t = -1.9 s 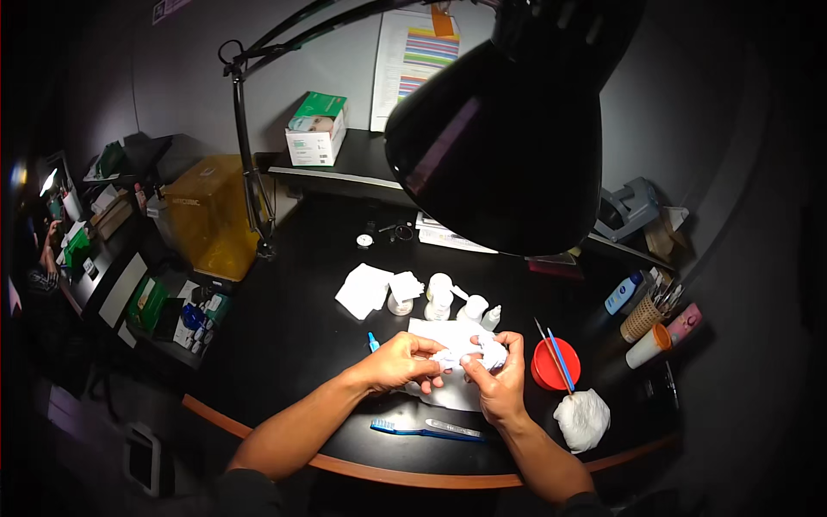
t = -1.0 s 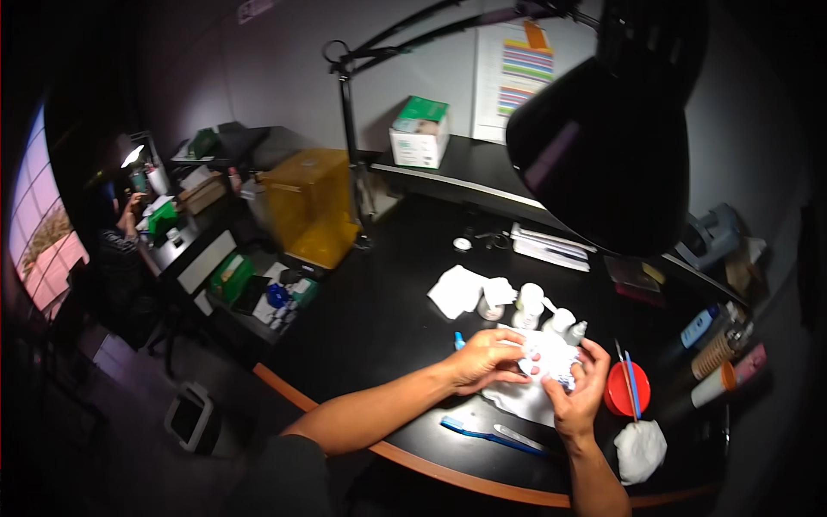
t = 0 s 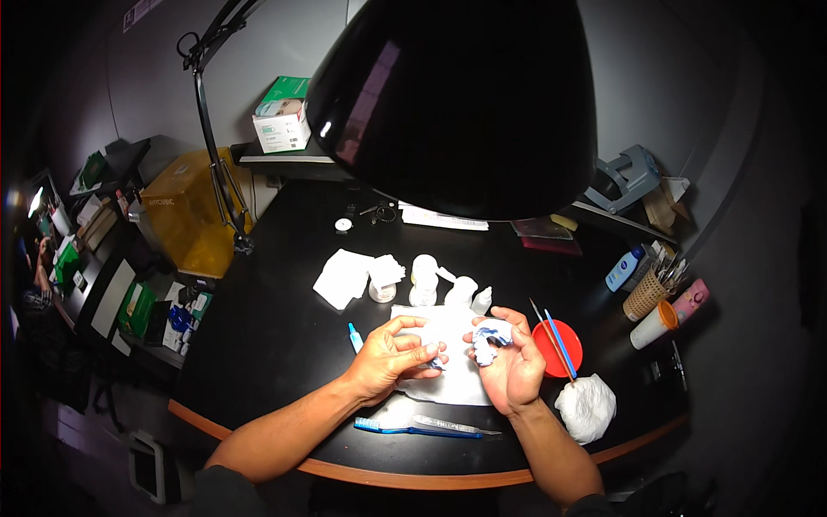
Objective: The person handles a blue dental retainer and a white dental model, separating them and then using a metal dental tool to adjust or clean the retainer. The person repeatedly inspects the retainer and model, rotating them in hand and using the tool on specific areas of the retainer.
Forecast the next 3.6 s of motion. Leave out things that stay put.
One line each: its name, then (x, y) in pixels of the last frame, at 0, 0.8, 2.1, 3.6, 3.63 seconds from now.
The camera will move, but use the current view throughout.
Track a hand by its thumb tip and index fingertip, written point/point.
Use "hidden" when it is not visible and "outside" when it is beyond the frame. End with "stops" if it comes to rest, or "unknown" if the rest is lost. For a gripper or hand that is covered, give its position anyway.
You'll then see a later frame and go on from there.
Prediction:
white and blue dental model with teeth: (438, 354) (439, 346) (463, 338) (457, 358) (452, 357)
white dental arch model with blue markings: (491, 340) (484, 335) (489, 330) (482, 362) (480, 364)
left hand: (434, 347)/(432, 326) (429, 340)/(433, 314) (454, 340)/(459, 311) (456, 361)/(456, 335) (447, 360)/(446, 333)
right hand: (516, 327)/(495, 311) (516, 322)/(488, 317) (485, 358)/(484, 325) (478, 373)/(480, 343) (471, 373)/(472, 343)

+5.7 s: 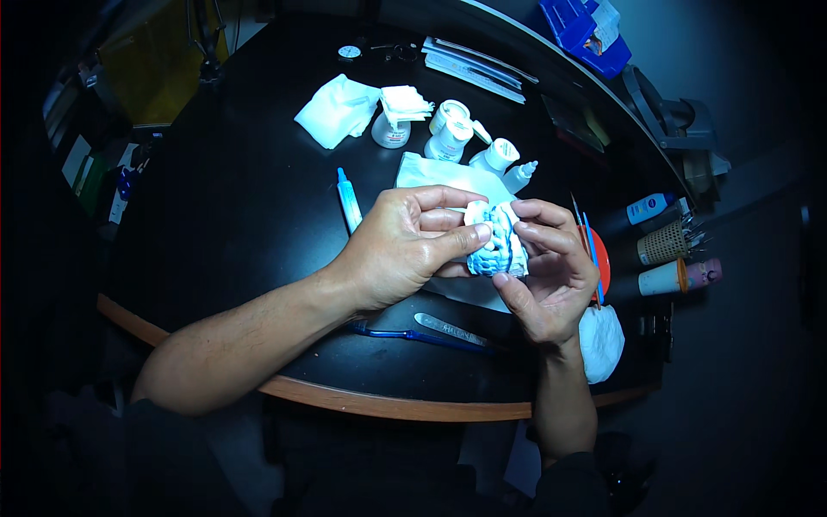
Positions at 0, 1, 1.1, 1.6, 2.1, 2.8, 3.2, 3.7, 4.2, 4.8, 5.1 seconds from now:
white and blue dental model with teeth: (483, 242) (480, 239) (485, 242) (492, 249) (497, 248) (498, 257) (497, 251) (483, 240) (487, 239) stops
left hand: (490, 233)/(490, 205) (480, 226)/(481, 211) (482, 231)/(481, 216) (490, 238)/(486, 228) (492, 260)/(493, 225) (491, 253)/(488, 235) (491, 246)/(491, 229) (483, 234)/(491, 201) (485, 229)/(484, 207) (484, 227)/(492, 190) (485, 235)/(490, 188)
right hand: (499, 278)/(517, 228) (465, 284)/(501, 215) (460, 283)/(504, 213) (479, 274)/(517, 216) (486, 277)/(520, 218) (487, 281)/(516, 229) (486, 277)/(517, 223) (481, 270)/(504, 218) (508, 279)/(511, 223) (504, 277)/(519, 227) (501, 280)/(510, 238)

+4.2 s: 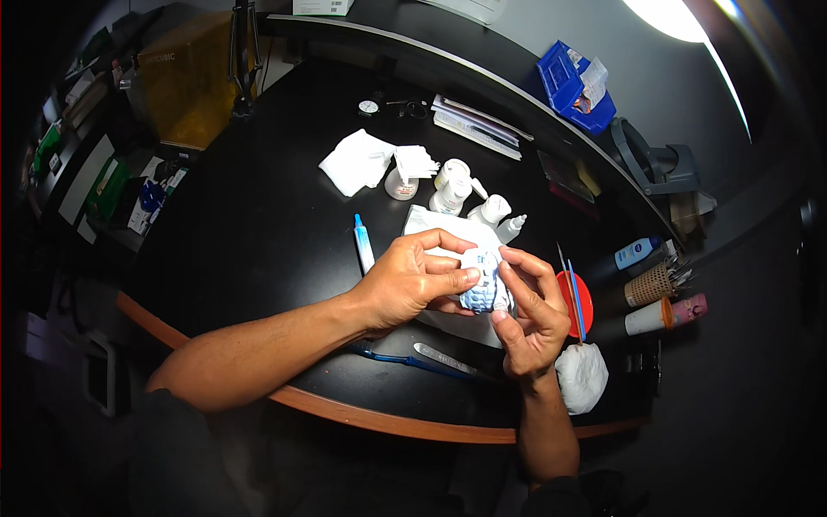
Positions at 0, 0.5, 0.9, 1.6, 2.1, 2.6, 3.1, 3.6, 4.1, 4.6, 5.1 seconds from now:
left hand: (476, 271)/(477, 254) (475, 270)/(484, 239) (476, 277)/(482, 237) (472, 269)/(481, 240) (471, 262)/(481, 239) (475, 267)/(482, 241) (475, 269)/(482, 241) (479, 268)/(487, 239) stops

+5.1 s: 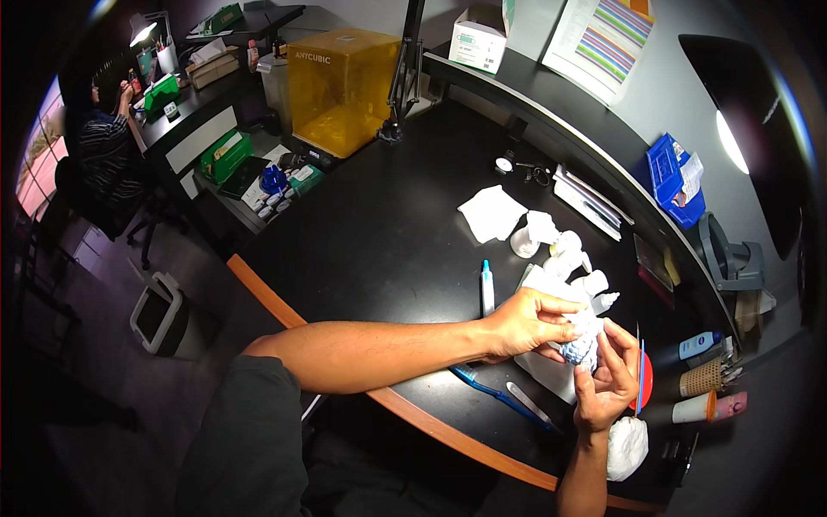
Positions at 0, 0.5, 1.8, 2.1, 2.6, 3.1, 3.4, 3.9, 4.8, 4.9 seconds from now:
white and blue dental model with teeth: (578, 339) (578, 340) (569, 337) (566, 338) (567, 336) (566, 334) (568, 323) (576, 302) (560, 302) (554, 310)
white dental arch model with blue markings: (592, 345) (593, 346) (588, 345) (585, 347) (587, 346) (596, 344) (601, 359) (609, 356) hidden hidden
left hand: (582, 329)/(590, 308) (582, 329)/(590, 308) (570, 329)/(579, 309) (569, 331)/(578, 310) (568, 331)/(577, 308) (570, 326)/(579, 302) (567, 311)/(579, 296) (571, 288)/(582, 274) (560, 283)/(570, 271) (556, 292)/(565, 281)
right hand: (581, 370)/(599, 332) (582, 373)/(597, 335) (576, 369)/(589, 338) (574, 368)/(589, 337) (573, 368)/(588, 338) (590, 367)/(612, 330) (620, 356)/(613, 342) (598, 343)/(597, 338) outside outside

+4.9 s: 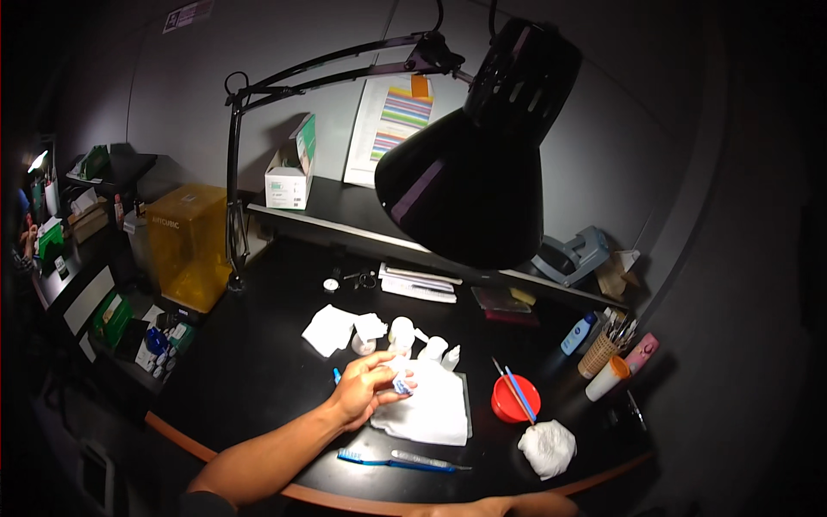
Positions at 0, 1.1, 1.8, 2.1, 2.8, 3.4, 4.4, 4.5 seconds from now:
white and blue dental model with teeth: (403, 381) (424, 402) (427, 399) stops
left hand: (395, 368)/(404, 355) (420, 398)/(422, 378) (423, 396)/(426, 378) (420, 392)/(424, 376) stops
right hand: outside (433, 423)/(444, 391) (435, 427)/(447, 396) (436, 424)/(444, 391) (432, 421)/(440, 395) stops

